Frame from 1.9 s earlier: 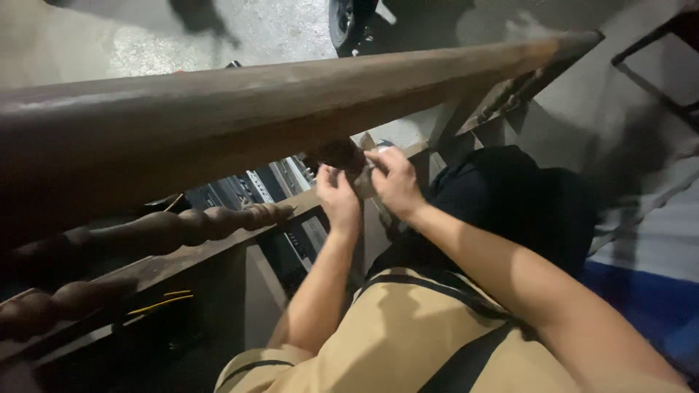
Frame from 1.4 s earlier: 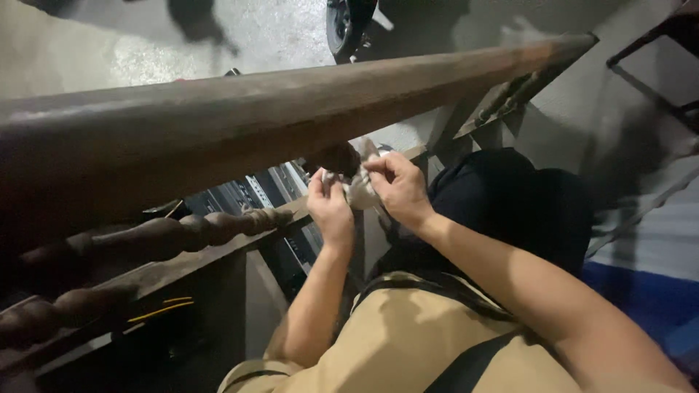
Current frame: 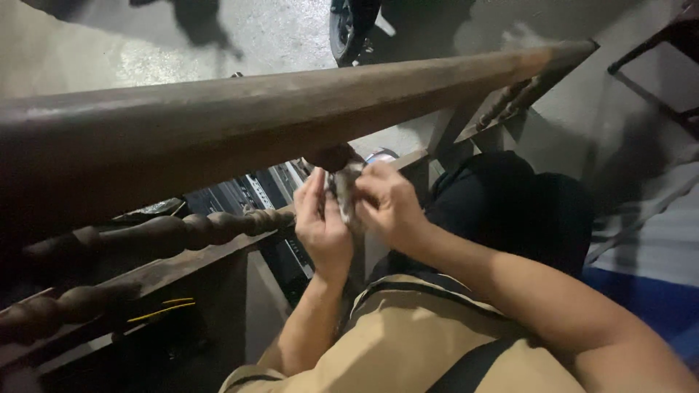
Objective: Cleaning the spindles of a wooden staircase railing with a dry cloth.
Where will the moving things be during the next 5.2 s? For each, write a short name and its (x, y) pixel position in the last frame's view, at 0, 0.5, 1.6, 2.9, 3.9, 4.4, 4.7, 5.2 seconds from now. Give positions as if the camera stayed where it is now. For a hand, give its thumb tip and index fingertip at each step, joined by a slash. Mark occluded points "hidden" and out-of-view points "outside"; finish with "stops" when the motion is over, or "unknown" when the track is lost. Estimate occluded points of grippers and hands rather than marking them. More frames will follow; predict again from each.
light grey cleaning cloth: (346, 190) (351, 180) (352, 179) (388, 187) (322, 201) (319, 205) (324, 214) (337, 204)
left hand: (327, 195)/(320, 171) (321, 158)/(322, 133) (325, 173)/(317, 144) (361, 181)/(361, 165) (289, 196)/(287, 195) (287, 197)/(290, 207) (291, 207)/(295, 220) (304, 216)/(291, 215)
right hand: (360, 202)/(356, 194) (370, 160)/(361, 144) (370, 155)/(360, 138) (404, 156)/(394, 153) (332, 183)/(329, 180) (335, 185)/(324, 179) (345, 201)/(328, 193) (360, 178)/(345, 176)

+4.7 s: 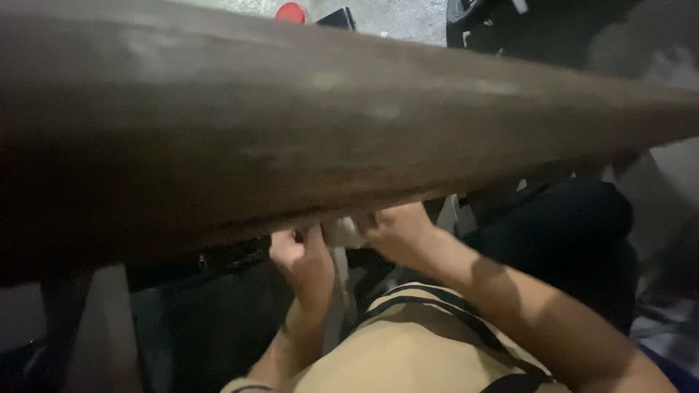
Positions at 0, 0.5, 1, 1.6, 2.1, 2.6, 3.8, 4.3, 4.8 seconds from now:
light grey cleaning cloth: (344, 233) (359, 236) (347, 240) (356, 241) (329, 263) (345, 250) (318, 261) stops
left hand: (311, 215)/(312, 225) (318, 238)/(307, 228) (307, 209)/(315, 213) (313, 205)/(320, 209) (272, 233)/(276, 212) (305, 213)/(310, 204) (256, 217)/(273, 173) (242, 222)/(249, 182) (247, 220)/(243, 187)
right hand: (371, 225)/(356, 212) (396, 215)/(380, 208) (375, 227)/(357, 202) (389, 235)/(369, 203) (368, 237)/(324, 195) (370, 232)/(319, 179) (346, 271)/(323, 237) (368, 250)/(335, 176) (360, 270)/(316, 200)

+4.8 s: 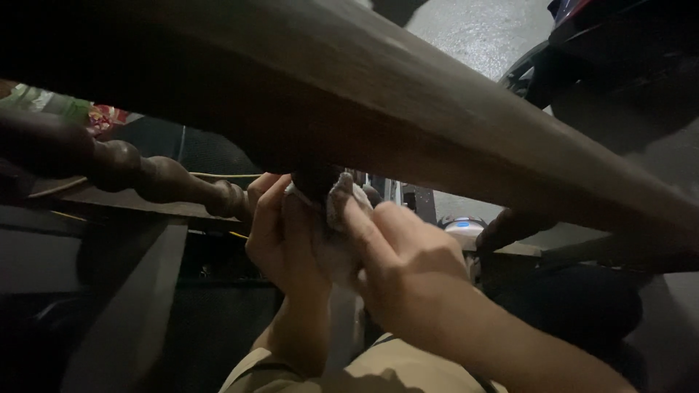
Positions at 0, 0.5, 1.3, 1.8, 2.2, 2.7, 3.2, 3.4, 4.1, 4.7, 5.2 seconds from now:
light grey cleaning cloth: (336, 242) (345, 230) (340, 242) (327, 240) (334, 239) (354, 244) (335, 233) (326, 230) (333, 237) (318, 241) (327, 245)
left hand: (295, 198)/(298, 176) (299, 199)/(300, 172) (294, 204)/(298, 177) (287, 177)/(302, 167) (314, 219)/(301, 194) (320, 210)/(311, 187) (301, 179)/(301, 169) (292, 165)/(302, 159) (287, 199)/(291, 185) (264, 177)/(281, 162) (283, 228)/(274, 197)
right hand: (367, 267)/(348, 196) (375, 221)/(363, 173) (369, 239)/(341, 173) (358, 254)/(352, 172) (354, 268)/(331, 214) (385, 247)/(372, 183) (381, 251)/(371, 185) (366, 245)/(352, 171) (374, 237)/(349, 175) (354, 241)/(328, 167) (357, 234)/(336, 198)

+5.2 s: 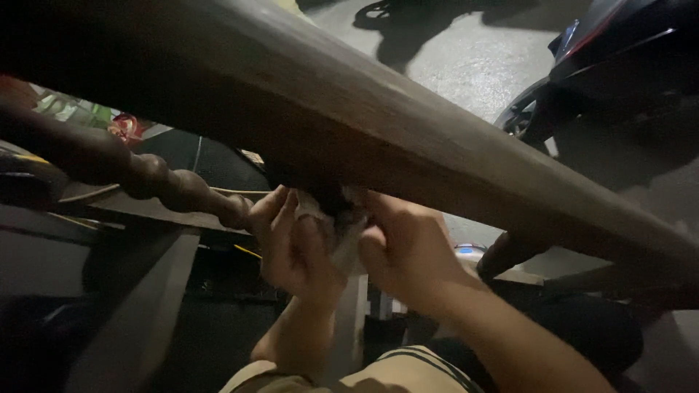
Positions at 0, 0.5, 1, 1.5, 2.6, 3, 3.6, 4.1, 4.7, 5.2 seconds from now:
light grey cleaning cloth: (344, 238) (342, 232) (335, 232) (343, 230) (359, 247) (372, 247) (374, 241) (370, 243) (351, 238) (340, 238)
left hand: (307, 216)/(302, 188) (298, 191)/(307, 170) (293, 196)/(305, 169) (304, 186)/(312, 165) (333, 220)/(343, 209) (343, 227)/(344, 207) (351, 225)/(363, 226) (346, 216)/(363, 217) (319, 213)/(322, 193) (307, 214)/(323, 185)
right hand: (373, 233)/(355, 198) (367, 220)/(343, 170) (367, 231)/(346, 170) (372, 225)/(351, 163) (377, 244)/(370, 188) (391, 250)/(381, 194) (389, 228)/(380, 172) (387, 239)/(375, 190) (368, 248)/(373, 183) (352, 238)/(364, 179)

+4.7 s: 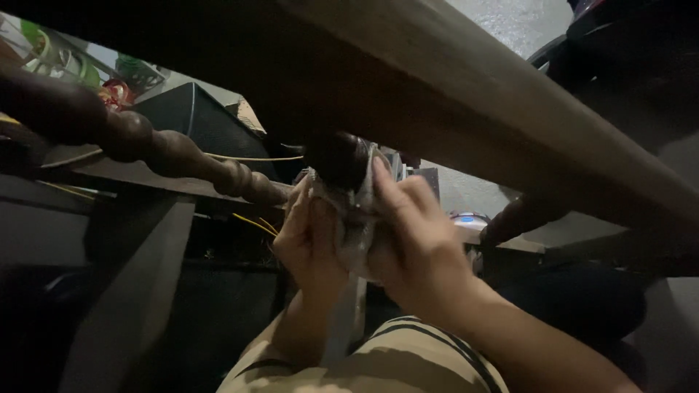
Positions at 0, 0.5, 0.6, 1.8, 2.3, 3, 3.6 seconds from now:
light grey cleaning cloth: (356, 226) (343, 227) (352, 222) (382, 224) (375, 230) stops
left hand: (318, 200)/(320, 177) (306, 202)/(321, 169) (315, 199)/(323, 170) (362, 216)/(365, 202) (356, 205)/(365, 193) (356, 226)/(357, 219) (358, 212)/(360, 205)
right hand: (375, 236)/(378, 164) (357, 225)/(368, 160) (365, 208)/(362, 137) (396, 219)/(389, 185) (387, 213)/(378, 171) (397, 228)/(390, 193) (391, 232)/(383, 196)

